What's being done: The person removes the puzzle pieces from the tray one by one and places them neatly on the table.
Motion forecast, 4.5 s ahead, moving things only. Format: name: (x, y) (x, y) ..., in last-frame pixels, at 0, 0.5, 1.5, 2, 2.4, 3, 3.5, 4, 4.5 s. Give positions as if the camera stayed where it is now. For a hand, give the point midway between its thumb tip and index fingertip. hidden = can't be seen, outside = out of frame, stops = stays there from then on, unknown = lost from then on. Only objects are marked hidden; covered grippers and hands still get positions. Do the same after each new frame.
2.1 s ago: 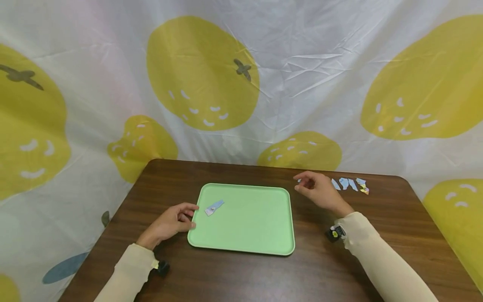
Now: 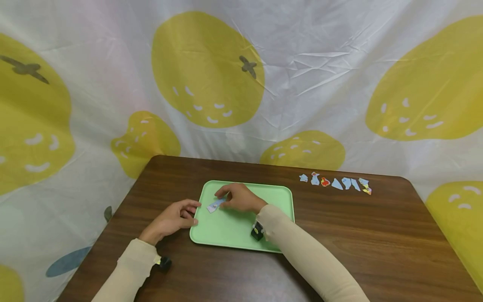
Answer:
long pale blue and white puzzle piece: (217, 205) (217, 206) (226, 199) (231, 199) (238, 197) (254, 196) (272, 197) (293, 195) (317, 192)
right hand: (222, 198) (224, 199) (228, 194) (233, 193) (240, 191) (255, 190) (272, 189) (292, 186) (315, 184)

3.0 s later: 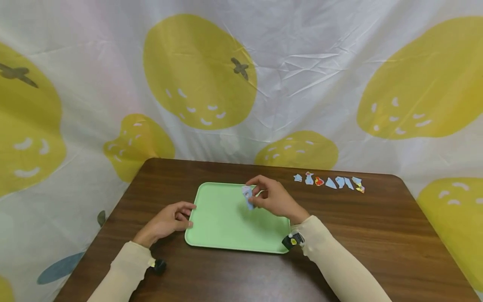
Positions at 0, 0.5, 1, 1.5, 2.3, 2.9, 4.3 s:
long pale blue and white puzzle piece: (248, 197) (266, 197) (287, 194) (310, 191) (349, 180) (365, 180) (368, 185)
right hand: (249, 191) (266, 189) (286, 186) (309, 183) (346, 173) (362, 173) (365, 177)

